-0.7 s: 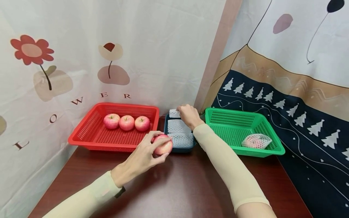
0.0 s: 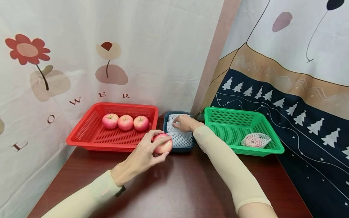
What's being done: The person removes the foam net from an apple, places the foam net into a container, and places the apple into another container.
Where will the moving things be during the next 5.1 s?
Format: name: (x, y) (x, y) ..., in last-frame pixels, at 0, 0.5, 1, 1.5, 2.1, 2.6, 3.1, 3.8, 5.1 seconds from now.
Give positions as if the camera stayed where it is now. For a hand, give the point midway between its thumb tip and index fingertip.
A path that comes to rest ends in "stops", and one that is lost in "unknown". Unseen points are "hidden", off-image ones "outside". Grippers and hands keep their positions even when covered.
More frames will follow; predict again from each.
red apple: (162, 144) (163, 143) (160, 137) (156, 132) (144, 124) (134, 122) (126, 123) (112, 125) (98, 135)
left hand: (164, 146) (164, 145) (161, 139) (156, 133) (144, 125) (133, 121) (124, 122) (111, 123) (97, 133)
right hand: (167, 125) (168, 124) (172, 122) (177, 123) (185, 125) (193, 127) (201, 126) (210, 125) (224, 128)

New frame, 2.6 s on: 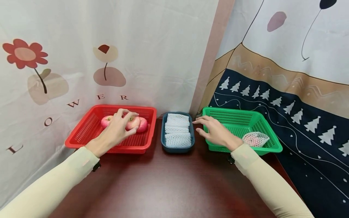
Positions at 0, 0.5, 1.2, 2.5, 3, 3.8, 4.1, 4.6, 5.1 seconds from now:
red apple: (132, 124) (124, 124) (110, 126) (96, 137) stops
left hand: (131, 122) (123, 123) (109, 125) (96, 135) (106, 126) (128, 118) (142, 119) (166, 125) (180, 131)
right hand: (190, 127) (199, 126) (208, 125) (222, 127) (225, 127) (231, 128) (233, 128) (238, 130) (239, 136)

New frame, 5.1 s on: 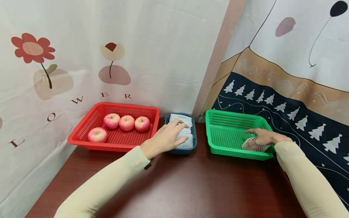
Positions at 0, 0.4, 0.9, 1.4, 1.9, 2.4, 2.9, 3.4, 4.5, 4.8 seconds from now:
red apple: (255, 145) (255, 145) (255, 145) (255, 145) (255, 145) (254, 144) (254, 144) (251, 142) (236, 133) (233, 133)
white foam net: (256, 145) (256, 145) (256, 145) (256, 145) (256, 145) (254, 145) (254, 145) (251, 143) (236, 133) (233, 132)
left hand: (183, 133) (193, 137) (203, 141) (210, 143) (210, 136) unknown
right hand: (241, 139) (241, 142) (240, 143) (241, 145) (243, 144) (245, 145) (245, 145) (242, 144) (227, 134) (224, 133)

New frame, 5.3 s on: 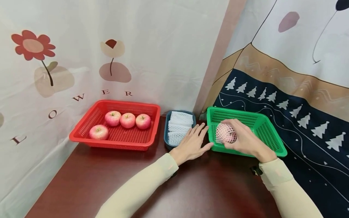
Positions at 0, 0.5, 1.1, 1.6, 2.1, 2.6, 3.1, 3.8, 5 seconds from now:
red apple: (226, 134) (219, 139) (207, 145) (198, 152) (190, 159) (185, 163) (183, 163) (183, 164) (188, 156)
white foam net: (226, 134) (218, 139) (206, 146) (197, 152) (190, 159) (185, 164) (183, 164) (182, 164) (187, 156)
left hand: (206, 135) (196, 139) (183, 144) (175, 148) (171, 152) (169, 154) (167, 160) (167, 161) (174, 157)
right hand: (218, 133) (210, 139) (197, 146) (189, 152) (182, 160) (177, 164) (176, 162) (177, 164) (181, 156)

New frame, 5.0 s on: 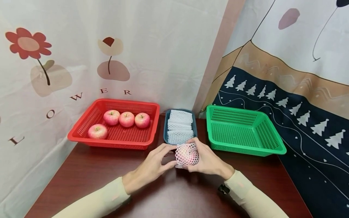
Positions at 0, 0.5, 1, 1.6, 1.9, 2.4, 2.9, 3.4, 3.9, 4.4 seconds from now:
red apple: (188, 155) (183, 156) (180, 156) (175, 155) (173, 152) (170, 148) (165, 144) stops
white foam net: (187, 155) (188, 156) (189, 157) (188, 156) (190, 153) (193, 149) (194, 142) (183, 126) (179, 123) (179, 129)
left hand: (173, 156) (178, 158) (178, 158) (175, 157) (173, 155) (169, 149) (164, 144) stops
right hand: (180, 155) (179, 156) (179, 156) (186, 150) (190, 145) (195, 141) (195, 136) (187, 121) (179, 121) (176, 137)

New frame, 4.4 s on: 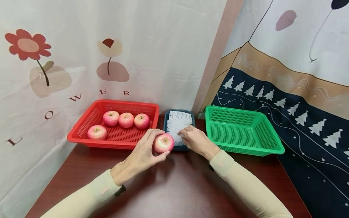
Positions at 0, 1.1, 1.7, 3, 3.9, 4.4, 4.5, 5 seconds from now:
red apple: (164, 144) (165, 143) (166, 144) (164, 140) (159, 134) (154, 129) (153, 128) (148, 125)
left hand: (162, 144) (165, 144) (165, 145) (165, 142) (159, 133) (154, 129) (153, 128) (148, 125)
right hand: (175, 138) (173, 146) (172, 145) (176, 139) (183, 139) (187, 138) (188, 138) (192, 137)

